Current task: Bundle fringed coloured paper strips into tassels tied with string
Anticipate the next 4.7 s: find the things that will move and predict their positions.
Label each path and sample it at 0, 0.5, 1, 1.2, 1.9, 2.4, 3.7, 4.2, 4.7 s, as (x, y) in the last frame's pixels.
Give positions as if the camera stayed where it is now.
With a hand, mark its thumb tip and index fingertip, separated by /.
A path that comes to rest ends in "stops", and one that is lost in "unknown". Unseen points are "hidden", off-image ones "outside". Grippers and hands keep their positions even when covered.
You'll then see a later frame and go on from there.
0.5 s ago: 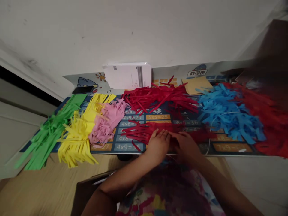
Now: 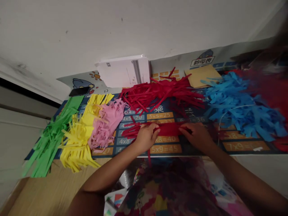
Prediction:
red fringed paper strip: (169, 129) (168, 130) (168, 130) (168, 130) (169, 128) (168, 126) (166, 125) stops
left hand: (158, 129)/(159, 130) (160, 129)/(156, 130) (160, 127)/(156, 129) (160, 127)/(157, 126) (161, 135)/(163, 131) (159, 132)/(159, 131) (160, 130)/(161, 129) (159, 127)/(159, 128) (156, 124)/(155, 126)
right hand: (180, 127)/(179, 129) (176, 126)/(181, 129) (176, 125)/(180, 129) (177, 125)/(181, 127) (177, 133)/(175, 133) (179, 127)/(177, 127) (172, 128)/(174, 130) (171, 127)/(171, 127) (177, 122)/(178, 124)

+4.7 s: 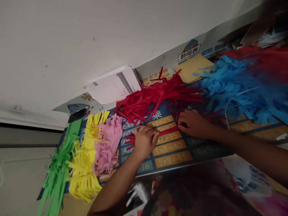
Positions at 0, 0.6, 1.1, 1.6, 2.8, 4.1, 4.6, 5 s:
red fringed paper strip: (168, 131) (169, 130) (168, 131) (168, 130) (171, 145) (186, 164) (175, 171) (178, 175)
left hand: (158, 133)/(157, 135) (159, 133)/(160, 133) (165, 135)/(164, 133) (160, 134)/(161, 135) (165, 154)/(173, 148) (183, 154)/(188, 153) (171, 143)/(171, 144) (175, 147)/(175, 148)
right hand: (179, 125)/(181, 127) (179, 125)/(180, 126) (173, 126)/(176, 128) (177, 126)/(178, 128) unknown

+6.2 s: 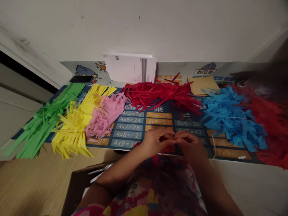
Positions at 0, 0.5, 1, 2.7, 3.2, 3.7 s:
red fringed paper strip: (166, 150) (171, 151) (172, 152) (174, 152) (166, 148) (164, 150)
white string: (213, 136) (213, 136) (213, 136) (221, 119) (181, 129) (173, 130)
left hand: (177, 141)/(175, 137) (177, 139)/(178, 138) (178, 139)/(179, 139) (177, 137)/(178, 136) (169, 130)/(164, 128) (168, 132)/(163, 129)
right hand: (175, 139)/(177, 138) (180, 138)/(178, 139) (183, 138)/(181, 139) (239, 103)/(238, 105) (182, 131)/(182, 135) (176, 130)/(175, 133)

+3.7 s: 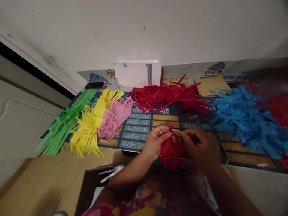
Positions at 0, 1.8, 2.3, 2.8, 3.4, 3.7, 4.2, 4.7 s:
red fringed paper strip: (170, 151) (154, 169) stops
pink fringed paper strip: (116, 118) (112, 115) (113, 112) (107, 112) (102, 82) (118, 111) (154, 110) (184, 133)
white string: (179, 131) hidden hidden hidden hidden hidden outside (274, 154)
left hand: (174, 134)/(169, 131) (124, 121)/(124, 123) (120, 118)/(114, 121) (99, 105)/(99, 105) (111, 62)/(115, 73) (121, 90)/(125, 92) (134, 116)/(140, 115) (178, 137)/(177, 136)

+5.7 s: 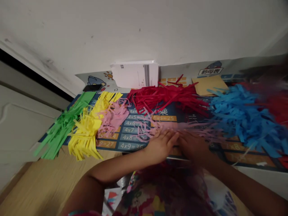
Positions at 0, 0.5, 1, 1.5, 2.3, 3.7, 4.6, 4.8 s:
pink fringed paper strip: (173, 130) (175, 130) (173, 130) (174, 130) (175, 129) (174, 127) (172, 126) (170, 124)
left hand: (171, 150)/(175, 136) (167, 130)/(165, 129) (165, 125)/(162, 129) (165, 125)/(162, 128) (166, 133)/(167, 131) (165, 124)/(162, 127) (165, 127)/(165, 127) (165, 127)/(165, 126)
right hand: (182, 141)/(174, 138) (183, 129)/(184, 133) (181, 127)/(187, 133) (182, 126)/(187, 133) (183, 135)/(180, 134) (181, 125)/(185, 130) (178, 129)/(179, 129) (176, 127)/(177, 128)

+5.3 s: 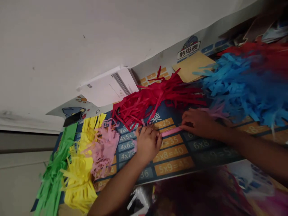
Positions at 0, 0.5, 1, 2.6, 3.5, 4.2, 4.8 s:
pink fringed paper strip: (171, 131) (171, 130) (172, 131) (174, 130) (190, 195) (175, 192) (175, 194)
left hand: (160, 134)/(159, 136) (160, 133)/(159, 134) (169, 135)/(166, 134) unknown
right hand: (180, 126)/(183, 127) (181, 125)/(184, 126) (175, 127)/(178, 128) (178, 131)/(178, 132) (186, 177)/(188, 167) (199, 95)/(200, 98) (201, 107)/(197, 105)

